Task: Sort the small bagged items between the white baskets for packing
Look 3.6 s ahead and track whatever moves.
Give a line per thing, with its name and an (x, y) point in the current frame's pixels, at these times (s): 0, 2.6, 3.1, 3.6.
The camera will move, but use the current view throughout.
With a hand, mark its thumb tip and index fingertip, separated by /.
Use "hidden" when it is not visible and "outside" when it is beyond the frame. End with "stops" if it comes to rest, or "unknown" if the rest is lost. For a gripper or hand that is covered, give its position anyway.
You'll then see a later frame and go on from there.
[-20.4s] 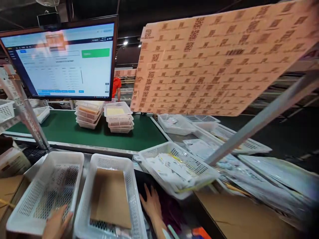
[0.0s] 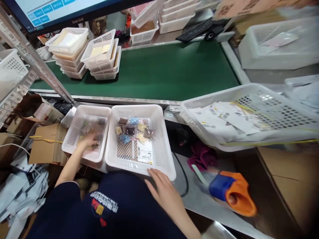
white perforated plastic basket: (88, 131) (88, 131) (88, 131) (78, 123)
right hand: (146, 178)/(146, 169) (171, 164)/(177, 167) (176, 161)/(174, 157) unknown

